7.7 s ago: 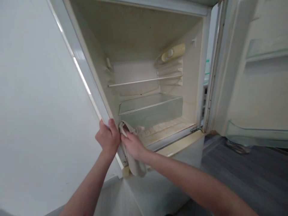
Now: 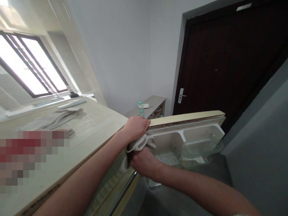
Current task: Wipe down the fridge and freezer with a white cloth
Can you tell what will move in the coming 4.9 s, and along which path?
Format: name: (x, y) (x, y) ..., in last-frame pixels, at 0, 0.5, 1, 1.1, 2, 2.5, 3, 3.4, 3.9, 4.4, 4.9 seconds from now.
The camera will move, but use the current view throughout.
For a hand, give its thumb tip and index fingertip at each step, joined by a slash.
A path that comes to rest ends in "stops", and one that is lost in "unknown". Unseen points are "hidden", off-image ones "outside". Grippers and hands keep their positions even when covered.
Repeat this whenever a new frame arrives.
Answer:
white cloth: (140, 144) (142, 174) (144, 206) (139, 203) (164, 152) (165, 152) (154, 154) (156, 155) (151, 155) (167, 148) (169, 148)

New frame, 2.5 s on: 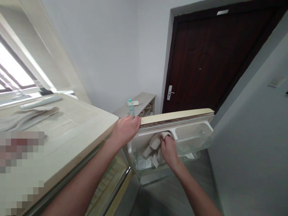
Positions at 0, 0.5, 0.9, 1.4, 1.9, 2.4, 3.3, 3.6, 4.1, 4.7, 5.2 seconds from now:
white cloth: (156, 148) (146, 151) (148, 151) (143, 152) (159, 143) (161, 143) (184, 156) (200, 154) (194, 153) (190, 147) (189, 150)
left hand: (140, 119)/(136, 124) (141, 120)/(136, 124) (141, 119)/(136, 124) (141, 120)/(136, 124) (141, 120)/(136, 124) (141, 120)/(135, 124) (151, 120)/(145, 124) stops
right hand: (160, 141)/(157, 143) (145, 162)/(139, 162) (148, 162)/(144, 162) (138, 167)/(134, 168) (164, 137)/(161, 139) (167, 140)/(163, 143) (183, 139)/(185, 146) (203, 135)/(204, 140) (202, 138)/(200, 142) (180, 152)/(178, 156) (184, 157)/(183, 161)

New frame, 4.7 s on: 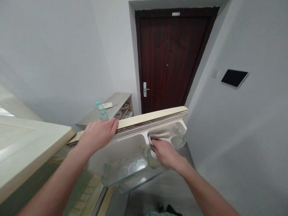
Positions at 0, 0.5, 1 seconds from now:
white cloth: (160, 139) (159, 142) (196, 147)
right hand: (152, 146)/(151, 150) (155, 150)/(156, 153) (213, 146)/(206, 143)

